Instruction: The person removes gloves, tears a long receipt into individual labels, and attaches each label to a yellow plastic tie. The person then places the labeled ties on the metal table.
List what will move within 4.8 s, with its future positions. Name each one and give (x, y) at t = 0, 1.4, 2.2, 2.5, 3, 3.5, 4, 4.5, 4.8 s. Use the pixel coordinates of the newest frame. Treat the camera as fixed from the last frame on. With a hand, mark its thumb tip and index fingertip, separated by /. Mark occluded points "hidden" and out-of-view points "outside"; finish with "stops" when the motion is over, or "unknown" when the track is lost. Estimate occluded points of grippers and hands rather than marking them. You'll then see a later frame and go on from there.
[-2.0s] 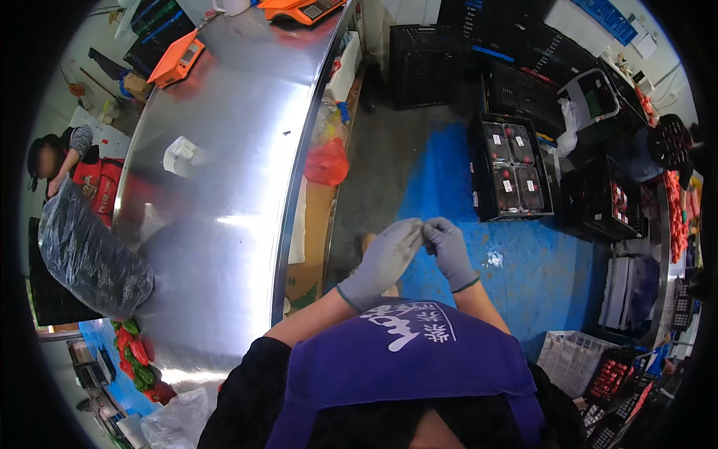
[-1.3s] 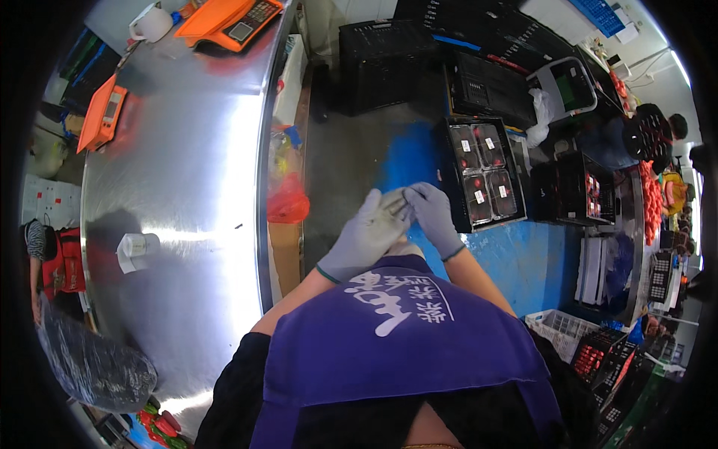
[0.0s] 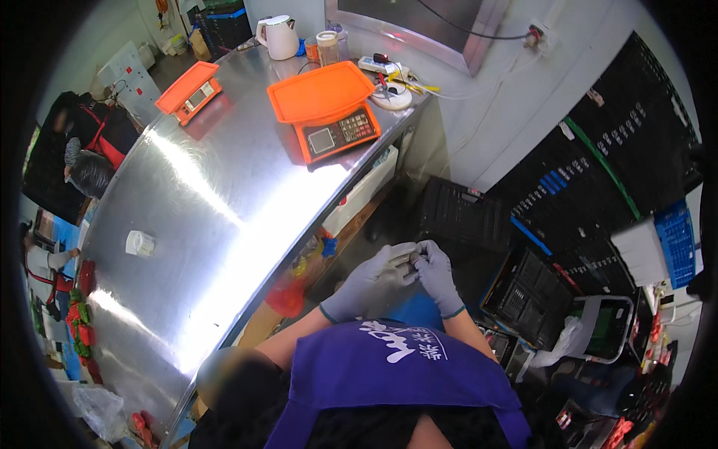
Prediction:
gray work glove: (370, 281) (396, 116) (315, 90) (315, 90) (315, 90) (315, 90) (315, 90) (291, 91) (263, 174)
gray work glove: (439, 277) (419, 78) (342, 20) (281, 93) (288, 152) (300, 129) (248, 160) (259, 161) (218, 194)
left hand: (387, 246)/(415, 248) (319, 144)/(331, 146) (293, 146)/(299, 149) (247, 125)/(264, 126) (255, 166)/(266, 175) (269, 148)/(278, 161) (203, 171)/(217, 177) (204, 192)/(224, 184) (226, 212)/(234, 229)
right hand: (413, 256)/(413, 255) (408, 79)/(403, 79) (339, 27)/(319, 35) (275, 99)/(252, 116) (255, 170)/(254, 164) (280, 157)/(266, 150) (329, 151)/(317, 150) (301, 89)/(291, 85) (274, 160)/(255, 166)

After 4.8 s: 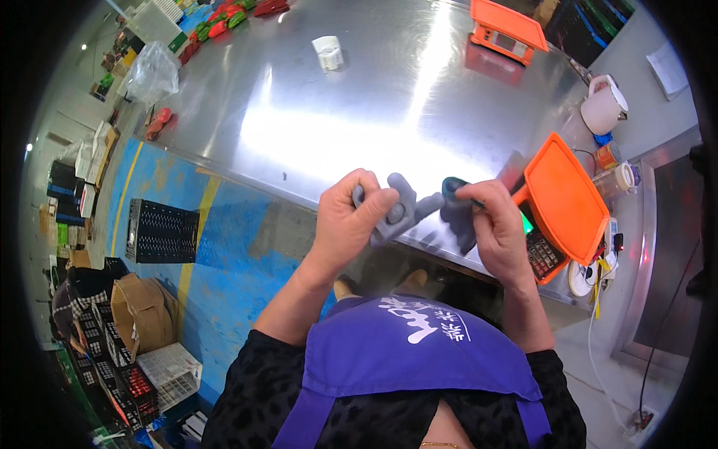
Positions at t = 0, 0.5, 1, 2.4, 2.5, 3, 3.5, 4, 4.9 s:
gray work glove: (458, 211) (314, 279) (252, 306) (282, 181) (282, 181) (282, 181) hidden hidden hidden
gray work glove: (398, 210) (210, 286) (230, 298) (278, 182) (278, 182) (278, 182) hidden hidden hidden
red plastic bag: hidden (351, 209) (351, 209) (351, 209) (351, 209) (337, 215) (238, 267) (360, 118) (439, 98)
left hand: (392, 188)/(377, 206) (234, 279)/(226, 288) (241, 302)/(249, 307) (350, 323)/(345, 325) (350, 323)/(345, 325) (347, 321)/(342, 323) (226, 299)/(237, 286) (297, 113)/(311, 109) (320, 69)/(320, 61)
right hand: (479, 210)/(464, 193) (277, 291)/(278, 262) (266, 300)/(267, 289) (357, 198)/(364, 191) (352, 199)/(359, 202) (334, 235)/(334, 234) (227, 295)/(226, 289) (390, 16)/(361, 13) (427, 99)/(424, 93)

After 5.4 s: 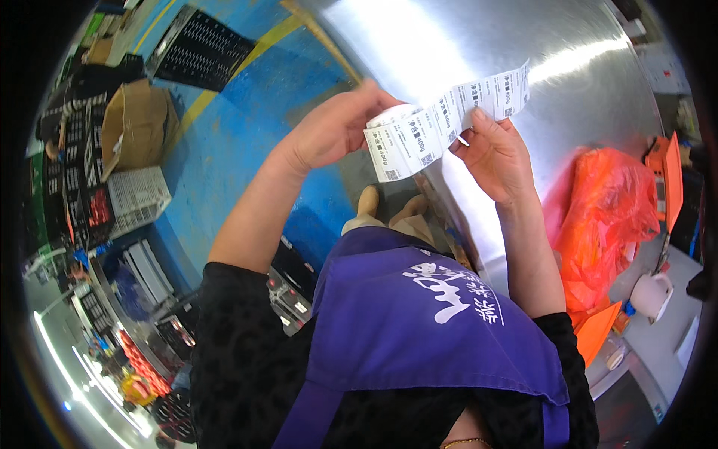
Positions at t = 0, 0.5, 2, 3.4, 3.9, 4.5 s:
strip of white printed labels: (432, 126) (346, 212) (309, 225) (301, 245) (354, 223) (294, 249)
left hand: (381, 91)/(405, 109) (334, 214)/(371, 206) (281, 283)/(288, 275) (287, 227)/(293, 208) (332, 216)/(334, 209) (315, 307)/(317, 303)
right hand: (477, 114)/(464, 98) (375, 168)/(363, 161) (411, 168)/(392, 139) (316, 241)/(320, 210) (391, 174)/(389, 171) (243, 203)/(243, 194)

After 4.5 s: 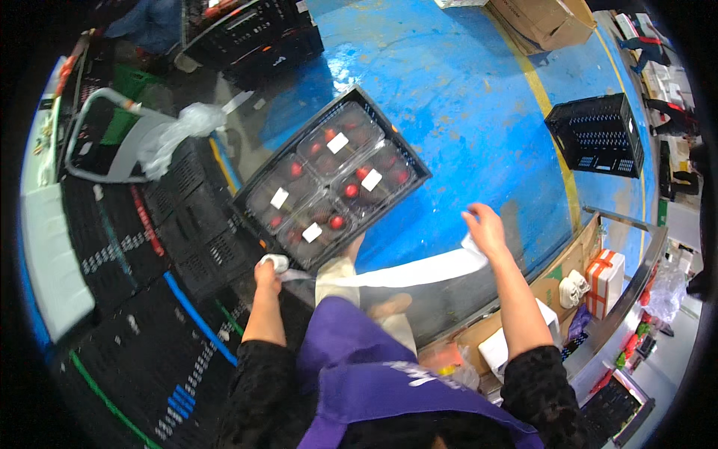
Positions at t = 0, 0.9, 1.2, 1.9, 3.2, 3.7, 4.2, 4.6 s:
strip of white printed labels: (387, 275) (343, 212) (402, 299) outside outside (492, 430) (505, 415) (507, 412)
black crate of boxed fruit: (331, 180) (350, 192) (407, 237) outside outside outside (539, 436) (561, 446)
left hand: (268, 257)/(272, 254) (242, 248)/(250, 245) (237, 236)/(241, 240) (648, 397)/(627, 391) (485, 338)/(488, 331) (485, 416)/(497, 399) (494, 443)/(506, 423) (486, 427)/(496, 405)
right hand: (465, 214)/(470, 207) (429, 175)/(430, 174) (502, 262)/(505, 260) outside outside outside outside/(534, 445) (566, 432)/(561, 426)

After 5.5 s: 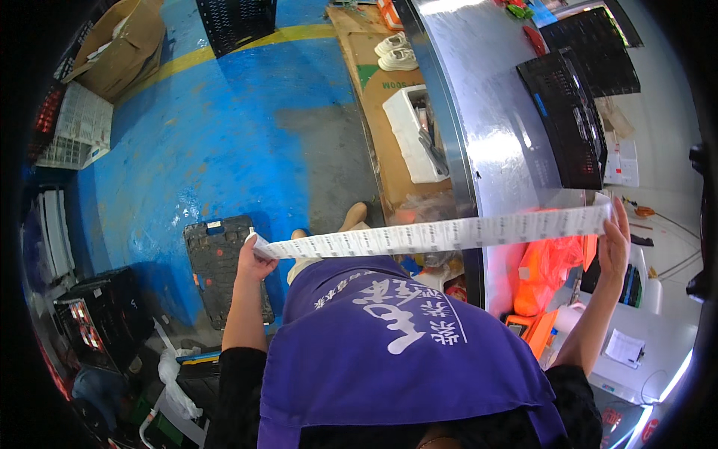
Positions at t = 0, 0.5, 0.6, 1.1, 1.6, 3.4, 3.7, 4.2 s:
strip of white printed labels: (432, 236) (472, 243) (489, 221) (389, 232) (454, 207) (528, 230) (529, 223) (582, 218)
bundle of yellow plastic ties: hidden hidden hidden hidden hidden (535, 231) (567, 242) (615, 277)
left hand: (253, 235)/(262, 242) (393, 143)/(397, 153) (413, 135)/(417, 144) (307, 197)/(316, 204) (447, 195)/(448, 166) (526, 241)/(524, 233) (525, 239)/(523, 230) (575, 240)/(577, 233)
right hand: (608, 222)/(613, 199) (637, 333)/(654, 319) (633, 348)/(654, 335) (570, 318)/(595, 286) (454, 213)/(484, 194) (528, 241)/(531, 239) (557, 257)/(557, 248) (624, 287)/(633, 280)

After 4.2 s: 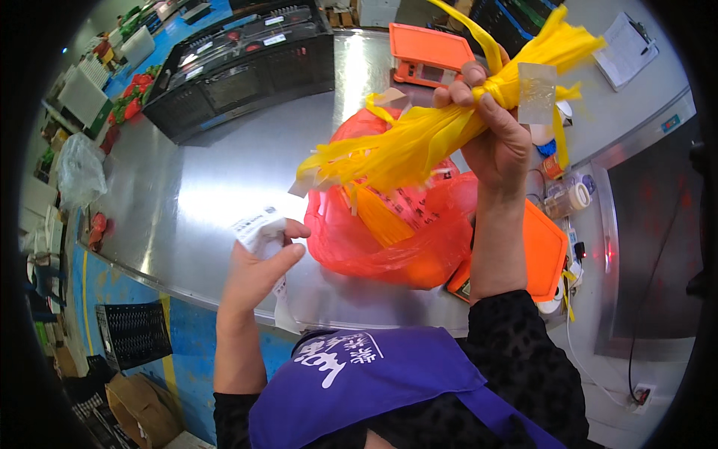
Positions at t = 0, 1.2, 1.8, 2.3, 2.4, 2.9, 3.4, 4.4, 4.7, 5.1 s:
red plastic bag: (390, 213) (390, 213) (390, 213) (390, 213) (390, 213) (390, 213) (390, 213) (379, 197) (430, 198) (427, 197)
strip of white printed labels: (261, 232) (160, 265) (154, 272) (196, 318) (195, 323) (197, 318) (209, 259) (202, 265) (224, 295) (213, 263)
bundle of yellow plastic ties: (443, 129) (151, 235) (171, 246) (179, 270) (180, 267) (184, 267) (215, 241) (224, 190) (244, 186) (225, 193)
left hand: (302, 252)/(296, 235) (185, 270)/(180, 249) (185, 276)/(185, 262) (182, 255)/(193, 241) (184, 261)/(197, 251) (183, 252)/(189, 243) (236, 281)/(235, 254) (210, 276)/(216, 268) (263, 259)/(270, 247) (215, 267)/(218, 259)
right hand: (488, 103)/(488, 49) (159, 247)/(143, 237) (264, 118)/(256, 112) (241, 282)/(233, 275) (242, 238)/(238, 233) (267, 313)/(255, 301) (205, 222)/(197, 216) (348, 240)/(342, 204) (402, 214)/(403, 187) (305, 241)/(297, 216)

